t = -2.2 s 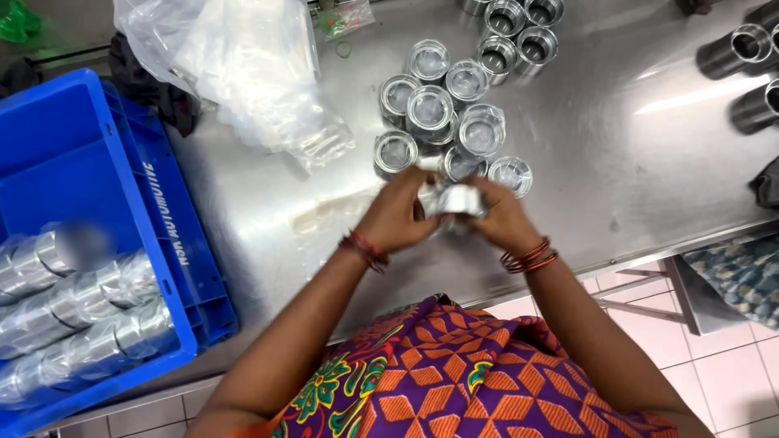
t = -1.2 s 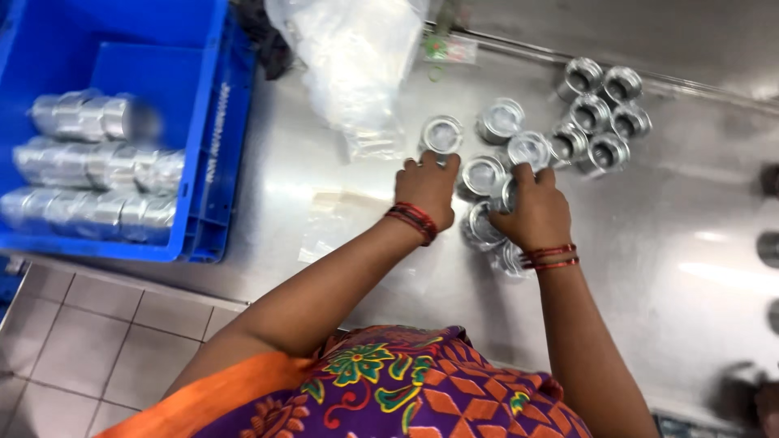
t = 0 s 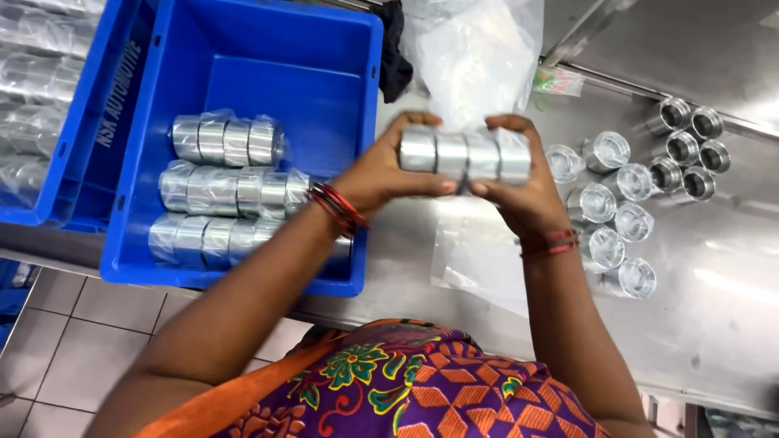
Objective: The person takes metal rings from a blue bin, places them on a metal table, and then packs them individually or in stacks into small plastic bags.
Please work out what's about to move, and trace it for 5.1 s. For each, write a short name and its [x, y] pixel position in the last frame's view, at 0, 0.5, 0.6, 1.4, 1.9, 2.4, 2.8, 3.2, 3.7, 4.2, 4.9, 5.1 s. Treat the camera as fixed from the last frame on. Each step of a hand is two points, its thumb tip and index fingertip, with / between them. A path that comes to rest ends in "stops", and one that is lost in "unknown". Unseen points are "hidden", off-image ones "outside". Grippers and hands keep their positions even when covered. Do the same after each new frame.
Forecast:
stack of four bagged metal rings: [465, 155] [371, 135] [359, 144] [320, 139] [314, 191] stops
stack of four bagged metal rings: hidden hidden hidden hidden [611, 297] [581, 298] [593, 323] [627, 291] [337, 114] [300, 153] [225, 115] [225, 115]
stack of three bagged metal rings: hidden hidden hidden hidden hidden hidden hidden hidden hidden hidden [631, 234] [650, 247]
left hand: [446, 179]/[435, 131] [367, 174]/[362, 111] [358, 186]/[355, 121] [324, 176]/[330, 102] [523, 218]/[554, 193] [586, 256]/[612, 216] [602, 261]/[612, 254] [612, 297]/[600, 253] [285, 58]/[318, 77] [308, 119]/[304, 126] [526, 205]/[546, 171] [548, 240]/[577, 208]
right hand: [472, 189]/[493, 122] [382, 171]/[407, 101] [369, 180]/[384, 113] [333, 164]/[335, 145] [586, 307]/[626, 279] [569, 308]/[608, 285] [594, 334]/[627, 307] [630, 316]/[649, 277] [353, 100]/[352, 84] [294, 98]/[313, 92] [582, 234]/[642, 216] [601, 238]/[652, 224]

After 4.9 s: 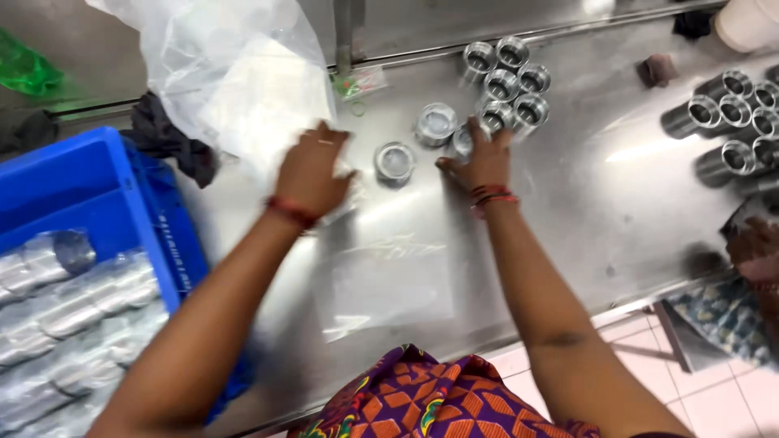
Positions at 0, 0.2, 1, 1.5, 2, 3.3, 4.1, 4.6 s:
stack of three bagged metal rings: [463, 142] [477, 144] [312, 199] [80, 260] [152, 221] [88, 263] stops
metal ring: hidden hidden hidden hidden hidden [454, 214] [433, 268] [416, 284]
small clear plastic bag: hidden hidden hidden hidden hidden [334, 291] [341, 293] [368, 286]
left hand: [354, 176]/[348, 137] [408, 189]/[412, 147] [352, 228]/[306, 151] [114, 289]/[76, 229] [175, 236]/[151, 189] [405, 273]/[402, 275] [398, 256]/[395, 251] [400, 283]/[392, 271]
right hand: [441, 164]/[474, 118] [454, 158]/[484, 120] [335, 217]/[313, 143] [98, 236]/[90, 204] [223, 246]/[216, 192] [445, 235]/[448, 189] [431, 292]/[427, 247] [419, 281]/[428, 241]

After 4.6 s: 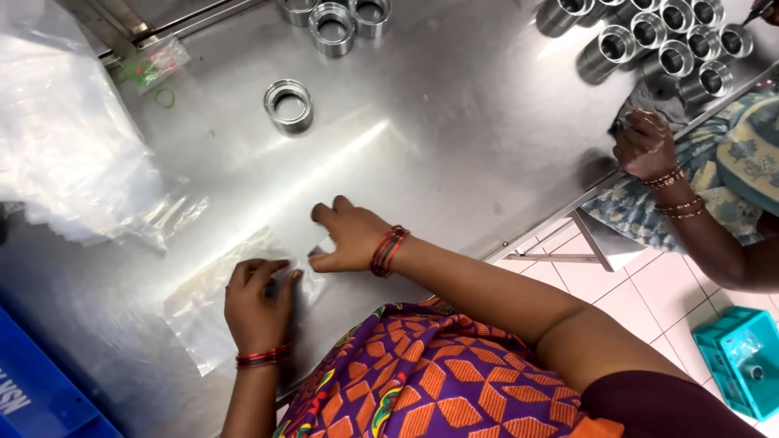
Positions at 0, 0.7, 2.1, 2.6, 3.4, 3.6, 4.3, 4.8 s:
metal ring: [292, 275] [320, 247] [235, 147] stops
metal ring: [288, 105] [288, 105] [288, 105] [311, 195] [308, 228] [301, 251] [297, 261] [327, 239]
small clear plastic bag: [231, 298] [306, 257] [235, 147] stops
small clear plastic bag: hidden hidden [201, 334] [201, 334] [203, 321] [206, 319] [292, 275] [320, 244]
left hand: [293, 271]/[280, 262] [285, 258]/[283, 254] [270, 287]/[266, 276] [279, 288]/[278, 281] [280, 272]/[277, 272] [274, 272]/[269, 265] [285, 284]/[280, 279] [316, 264]/[295, 238]
right hand: [313, 263]/[317, 214] [323, 239]/[325, 213] [299, 162]/[288, 87] [337, 179]/[283, 165] [311, 240]/[303, 196] [304, 254]/[309, 216] [303, 254]/[310, 236] [338, 244]/[329, 224]

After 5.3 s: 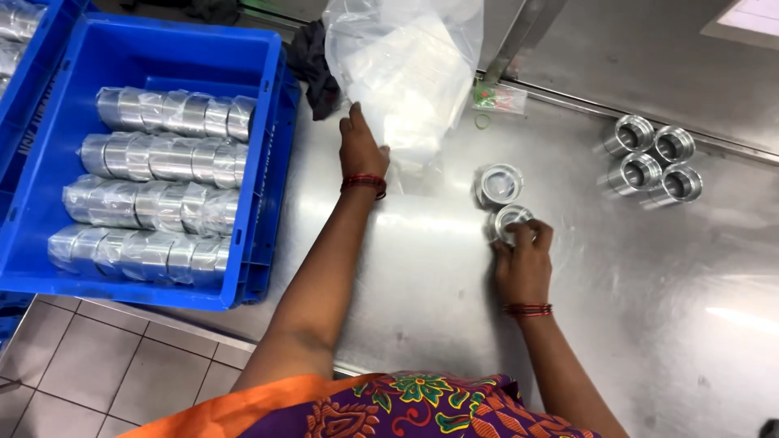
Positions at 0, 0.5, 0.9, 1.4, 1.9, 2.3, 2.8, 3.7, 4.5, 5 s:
metal ring: [512, 225] [521, 203] stops
metal ring: hidden hidden hidden hidden [670, 262] [670, 262] [670, 262] [670, 262] [609, 260] [540, 312]
stack of small plastic bags: hidden hidden hidden hidden hidden [413, 109] [408, 181] [482, 282] [456, 274] [456, 274]
small clear plastic bag: [512, 225] [518, 207] [518, 207] [518, 207] [518, 207] [518, 207] [518, 207] hidden hidden hidden
left hand: [387, 153]/[354, 108] [423, 88]/[386, 19] [409, 68]/[385, 32] [392, 65]/[373, 35] [386, 60]/[380, 41] [403, 68]/[395, 51] [396, 152]/[392, 148] [458, 269]/[455, 257] [493, 318]/[503, 308] [511, 288]/[512, 284]
right hand: [500, 247]/[508, 232] [508, 286]/[520, 268] [504, 276]/[511, 267] [502, 275]/[506, 268] [499, 270]/[502, 264] [502, 272]/[505, 265] [504, 270]/[502, 260] [520, 294]/[492, 269] [580, 270]/[620, 239] [537, 321]/[556, 290]

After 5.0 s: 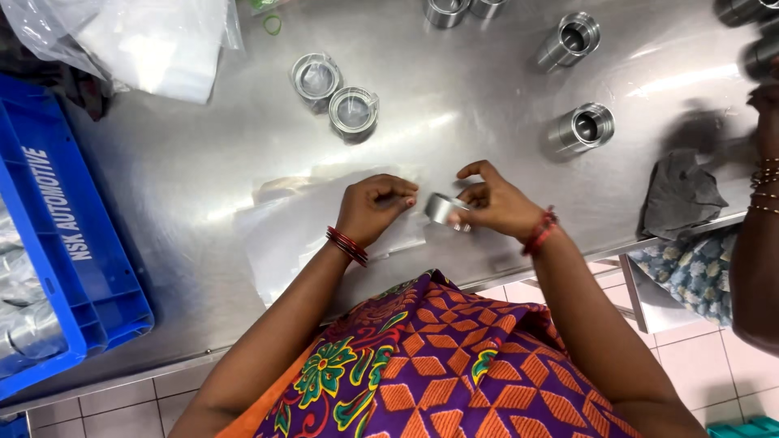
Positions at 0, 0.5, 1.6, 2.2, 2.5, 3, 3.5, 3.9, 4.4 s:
metal ring: [444, 209] [424, 204] [396, 91] stops
metal ring: [588, 128] [588, 128] [557, 148] [438, 209] [425, 203] [466, 179] [432, 126] stops
metal ring: hidden hidden hidden [517, 123] [517, 123] [517, 123] [510, 158] [442, 219] [437, 213]
left hand: [411, 201]/[411, 195] [416, 182]/[414, 180] [424, 216]/[423, 218] [451, 217]/[444, 211] [415, 221]/[412, 206] [405, 210]/[398, 186] [423, 217]/[420, 218] [423, 217]/[424, 207] [427, 203]/[429, 195]
right hand: [451, 216]/[459, 173] [412, 205]/[420, 171] [535, 163]/[569, 121] [454, 250]/[428, 191] [412, 215]/[424, 185] [463, 193]/[463, 174] [497, 179]/[504, 137] [445, 226]/[448, 184] [429, 238]/[419, 184]

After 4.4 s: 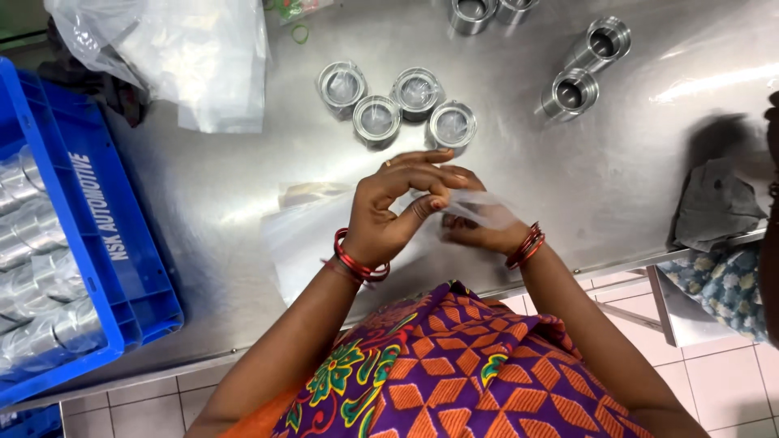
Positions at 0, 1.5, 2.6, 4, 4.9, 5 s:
metal ring: [455, 209] [499, 102] stops
metal ring: hidden [555, 193] [448, 207] [473, 147] stops
metal ring: hidden hidden [612, 163] [474, 220] [492, 201] [523, 181]
left hand: [446, 197]/[449, 189] [441, 226]/[440, 225] [431, 212]/[426, 202] [456, 225]/[454, 220] [426, 226]/[421, 208] [419, 246]/[421, 237]
right hand: [445, 235]/[437, 181] [532, 222]/[551, 170] [436, 224]/[445, 200] [485, 225]/[483, 188] [500, 214]/[503, 198] [522, 208]/[525, 186]

